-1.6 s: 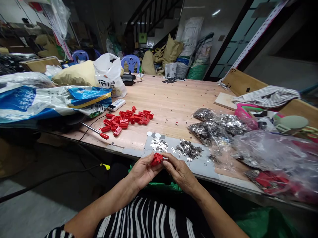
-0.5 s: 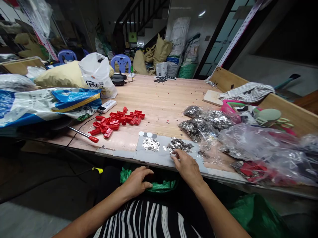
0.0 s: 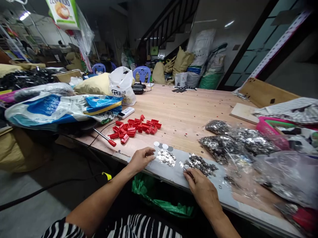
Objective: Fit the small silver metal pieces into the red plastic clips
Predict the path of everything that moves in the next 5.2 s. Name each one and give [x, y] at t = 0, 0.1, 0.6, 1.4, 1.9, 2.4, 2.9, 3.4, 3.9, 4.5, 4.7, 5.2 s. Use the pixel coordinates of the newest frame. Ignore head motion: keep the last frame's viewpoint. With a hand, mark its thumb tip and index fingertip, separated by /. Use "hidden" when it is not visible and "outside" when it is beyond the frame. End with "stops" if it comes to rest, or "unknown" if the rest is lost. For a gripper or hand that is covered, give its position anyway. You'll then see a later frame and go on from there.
red plastic clip: hidden hidden hidden [162, 159] [170, 175] [171, 181] [170, 175] [167, 174] [169, 180] [170, 187] stops
small yellow-handled screwdriver: [188, 173] [188, 174] [190, 175] [190, 168] [186, 173] [185, 175] [194, 177] [186, 182] [185, 177] [180, 184] [180, 183] [185, 182]
left hand: [156, 157]/[157, 151] [151, 147]/[152, 139] [151, 129]/[150, 132] [162, 165]/[165, 156] [167, 170]/[170, 168] [174, 172]/[172, 175] [177, 182]/[170, 168] [174, 181]/[166, 164] [167, 172]/[169, 174] [171, 178]/[170, 182] [170, 176]/[170, 181] [172, 178]/[171, 181]
right hand: [186, 173]/[185, 173] [186, 174]/[185, 174] [188, 175]/[186, 173] [185, 168]/[185, 168] [178, 171]/[178, 171] [177, 176]/[177, 177] [185, 175]/[186, 176] [178, 180]/[177, 181] [180, 177]/[179, 177] [177, 185]/[172, 184] [177, 185]/[172, 184] [176, 183]/[180, 185]

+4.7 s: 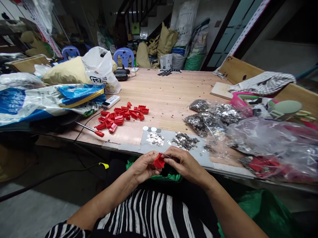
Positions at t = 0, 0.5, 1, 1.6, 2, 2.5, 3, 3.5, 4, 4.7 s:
red plastic clip: [159, 162] [160, 163] [163, 158] [162, 166] [156, 156] [149, 153] [150, 152] [155, 154] [159, 158] [154, 151]
small yellow-handled screwdriver: [168, 157] [172, 155] [175, 155] [174, 161] [175, 152] [164, 142] [170, 141] [170, 150] [170, 152] [167, 154]
left hand: [158, 153]/[159, 157] [161, 154]/[160, 157] [162, 155]/[163, 149] [165, 172]/[166, 162] [159, 161]/[158, 151] [153, 156]/[151, 146] [154, 156]/[151, 146] [160, 157]/[157, 150] [161, 159]/[162, 154] [157, 154]/[160, 145]
right hand: [165, 158]/[161, 159] [165, 158]/[168, 159] [167, 155]/[171, 157] [167, 165]/[165, 160] [166, 153]/[166, 151] [163, 143]/[162, 143] [167, 143]/[165, 143] [161, 149]/[163, 152] [162, 151]/[166, 156] [166, 156]/[163, 153]

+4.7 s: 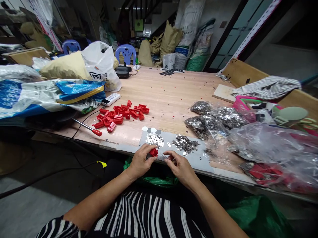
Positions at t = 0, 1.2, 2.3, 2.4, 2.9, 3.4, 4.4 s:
red plastic clip: [154, 153] [154, 153] [153, 159] [152, 159] [153, 170] hidden hidden
small yellow-handled screwdriver: [166, 157] [166, 155] [161, 160] [161, 160] [176, 149] stops
left hand: [156, 156]/[159, 147] [156, 158]/[158, 149] [150, 151]/[154, 153] [150, 151]/[153, 153] [158, 171]/[154, 171] [154, 172]/[159, 168] [167, 149]/[171, 149]
right hand: [166, 159]/[162, 155] [168, 157]/[164, 155] [160, 163]/[155, 155] [160, 163]/[155, 155] [173, 151]/[172, 150] [171, 143]/[170, 143] [171, 146]/[172, 148]

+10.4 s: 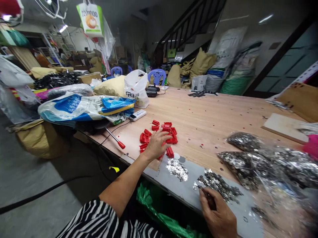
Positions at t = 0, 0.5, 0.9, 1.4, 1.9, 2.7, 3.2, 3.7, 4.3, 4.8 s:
red plastic clip: hidden hidden [179, 164] [179, 184] [181, 195] [180, 205] [180, 207] [185, 207] [184, 213] [168, 185]
small yellow-handled screwdriver: [207, 195] [212, 198] [213, 199] [206, 201] [205, 200] [194, 203] [200, 207] [204, 207] [202, 217] [191, 186]
left hand: [170, 144]/[173, 137] [170, 153]/[176, 154] [177, 158]/[178, 154] [182, 193]/[180, 173] [179, 189]/[186, 182] [181, 195]/[187, 201] [182, 196]/[186, 192] [184, 194]/[189, 191] [188, 225]/[192, 213] [171, 191]/[169, 177]
right hand: [203, 193]/[203, 189] [204, 193]/[206, 190] [205, 194]/[206, 192] [197, 197]/[196, 196] [196, 196]/[194, 194] [189, 202]/[185, 203] [189, 203]/[191, 204] [192, 204]/[196, 204] [191, 218]/[191, 210] [188, 186]/[186, 183]

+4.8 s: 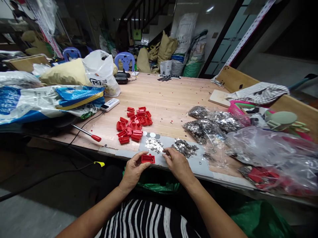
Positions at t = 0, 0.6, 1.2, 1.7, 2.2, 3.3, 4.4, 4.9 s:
red plastic clip: [148, 159] [148, 159] [150, 160] [152, 161] [151, 159] [149, 157] [154, 163] [153, 166]
small yellow-handled screwdriver: [166, 153] [164, 152] [163, 163] [164, 165] [164, 159] [158, 162] [162, 163] [167, 160]
left hand: [150, 162]/[148, 153] [151, 162]/[147, 151] [152, 159]/[152, 149] [153, 160]/[153, 150] [154, 164]/[152, 150] [153, 162]/[157, 152] [152, 156]/[152, 158] [152, 161]/[151, 162]
right hand: [164, 154]/[162, 152] [161, 152]/[161, 153] [161, 164]/[158, 165] [160, 167]/[157, 169] [162, 161]/[157, 158] [160, 162]/[156, 162] [161, 168]/[155, 157] [169, 161]/[162, 158]

